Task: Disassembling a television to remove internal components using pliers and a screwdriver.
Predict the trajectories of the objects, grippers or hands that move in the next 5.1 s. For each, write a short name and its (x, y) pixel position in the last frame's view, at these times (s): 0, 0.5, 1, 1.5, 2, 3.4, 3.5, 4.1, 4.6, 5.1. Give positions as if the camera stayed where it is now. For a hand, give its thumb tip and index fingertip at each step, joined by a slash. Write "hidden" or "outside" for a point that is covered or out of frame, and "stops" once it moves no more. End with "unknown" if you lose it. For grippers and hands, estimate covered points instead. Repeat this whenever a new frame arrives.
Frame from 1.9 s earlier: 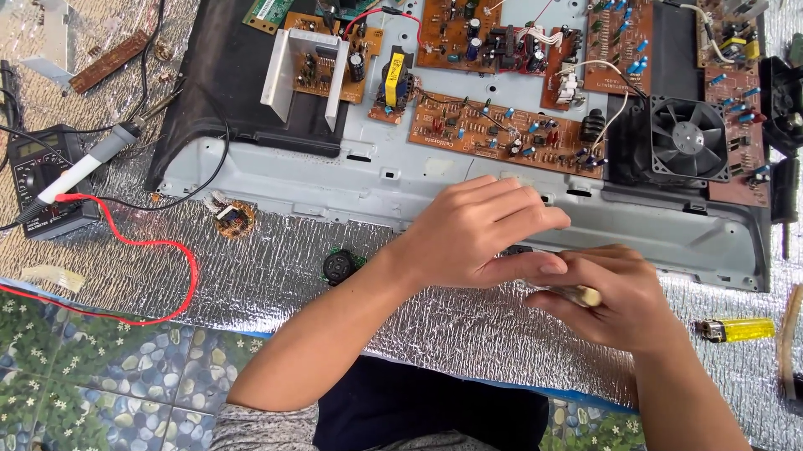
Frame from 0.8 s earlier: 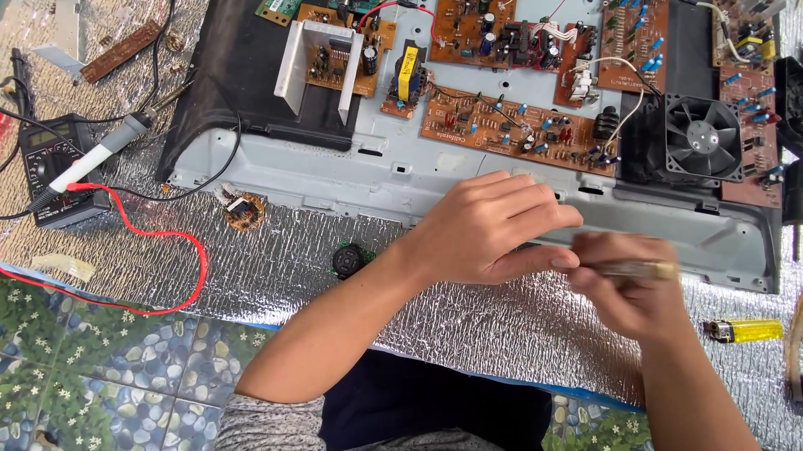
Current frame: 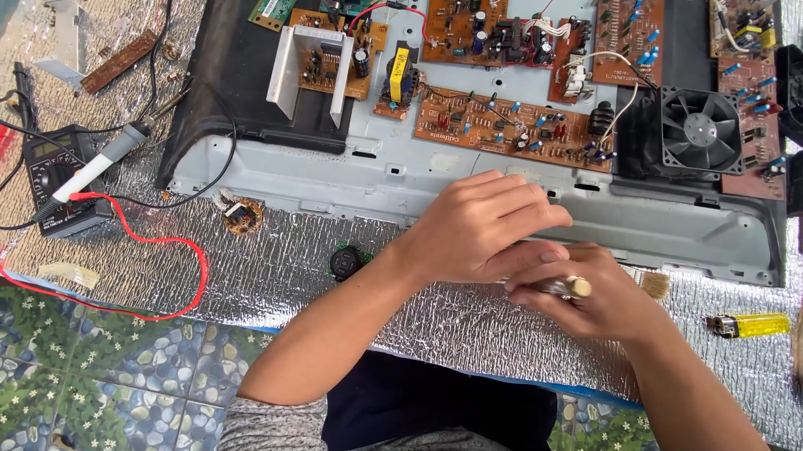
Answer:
clear-handled screwdriver with cream cap: (552, 286) (535, 283) (529, 297) (561, 286) (537, 280) (537, 259) (604, 259) (562, 257) (587, 262) (615, 272)
left hand: (566, 254)/(562, 225) (541, 241)/(554, 223) (545, 239)/(557, 221) (546, 239)/(558, 221) (542, 234)/(554, 219) (542, 229)/(537, 222) (542, 230)/(537, 222) (541, 233)/(538, 225) (542, 235)/(537, 227) (546, 240)/(540, 231)
right hand: (524, 303)/(524, 296) (518, 297)/(519, 300) (501, 305)/(499, 302) (509, 297)/(500, 292) (508, 287)/(504, 288) (535, 275)/(525, 280) (568, 268)/(549, 280) (539, 278)/(523, 278) (553, 266)/(536, 274) (545, 283)/(544, 276)

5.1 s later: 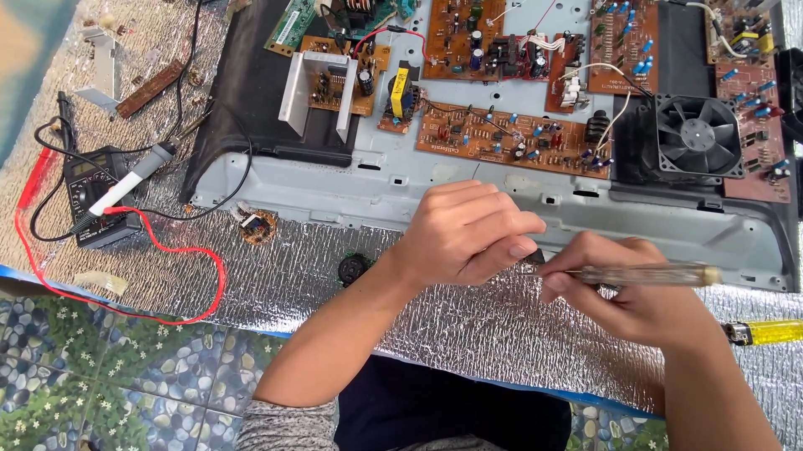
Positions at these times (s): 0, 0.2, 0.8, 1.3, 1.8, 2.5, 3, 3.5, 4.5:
clear-handled screwdriver with cream cap: (615, 274) (558, 269) (624, 275) (575, 275) (583, 292) (654, 285) (699, 291) (616, 281) (635, 286)
left hand: (534, 241)/(532, 233) (538, 240)/(533, 232) (539, 246)/(538, 235) (541, 245)/(546, 230) (532, 257)/(546, 242) (535, 261)/(549, 245) (529, 249)/(529, 241) (530, 247)/(526, 236) (539, 248)/(532, 240)
right hand: (546, 286)/(544, 279) (531, 292)/(526, 281) (570, 281)/(567, 278) (559, 287)/(556, 279) (530, 312)/(546, 307) (579, 299)/(596, 305) (656, 281)/(646, 300) (589, 261)/(590, 277) (595, 279)/(606, 285)

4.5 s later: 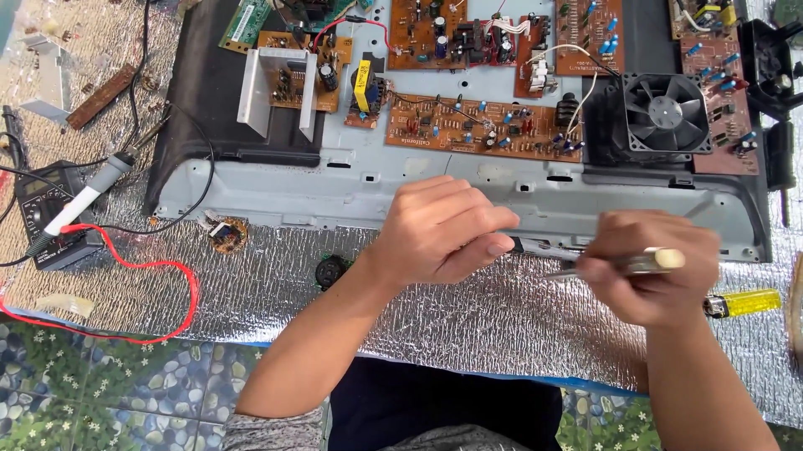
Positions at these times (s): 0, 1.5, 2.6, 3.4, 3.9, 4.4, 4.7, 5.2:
clear-handled screwdriver with cream cap: (615, 266) (635, 252) (629, 265) (654, 258) (546, 254) (597, 255) (554, 244) (641, 257)
right hand: (575, 261)/(586, 266) (592, 259)/(602, 258) (585, 266)/(598, 271) (593, 257)/(605, 268) (534, 269)/(545, 271) (577, 258)/(592, 270) (538, 258)/(544, 249) (585, 255)/(589, 261)

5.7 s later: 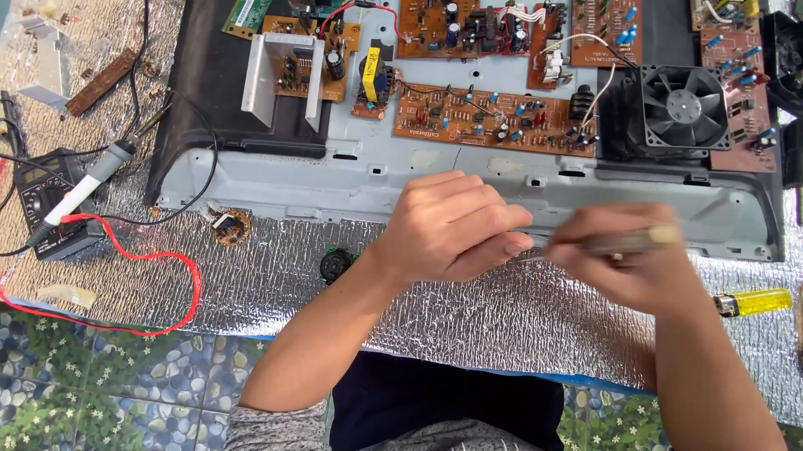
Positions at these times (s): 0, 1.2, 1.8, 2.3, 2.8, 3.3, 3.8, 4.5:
clear-handled screwdriver with cream cap: (600, 246) (575, 274) (674, 270) (584, 276) (632, 280) (600, 271) (573, 287) (547, 290)
right hand: (557, 264)/(559, 258) (537, 292)/(531, 267) (608, 277)/(612, 274) (554, 302)/(557, 294) (586, 294)/(606, 299) (543, 296)/(548, 286) (531, 304)/(528, 296) (520, 315)/(516, 303)

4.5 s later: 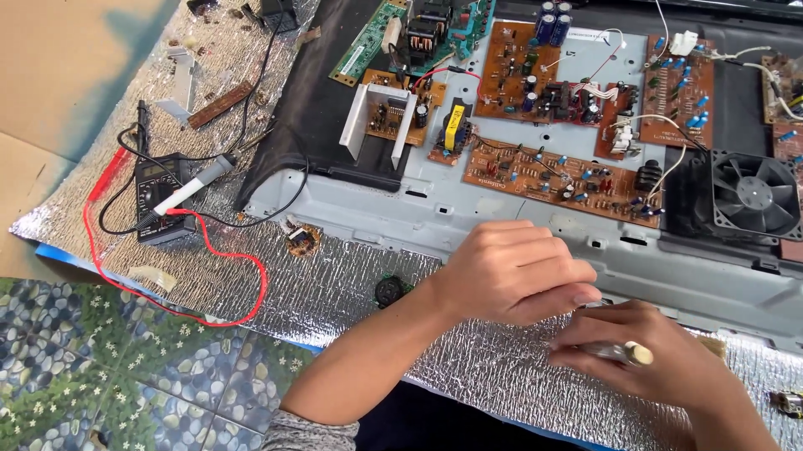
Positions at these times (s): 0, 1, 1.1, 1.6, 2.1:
clear-handled screwdriver with cream cap: (600, 350) (620, 353) (574, 342) (585, 339) (680, 359)
left hand: (596, 293)/(583, 282) (597, 290)/(585, 283) (598, 290)/(585, 284) (610, 289)/(605, 280) (605, 308)/(593, 294)
right hand: (568, 370)/(566, 357) (558, 361)/(577, 370) (542, 361)/(569, 368) (544, 355)/(563, 359) (587, 366)/(590, 365)

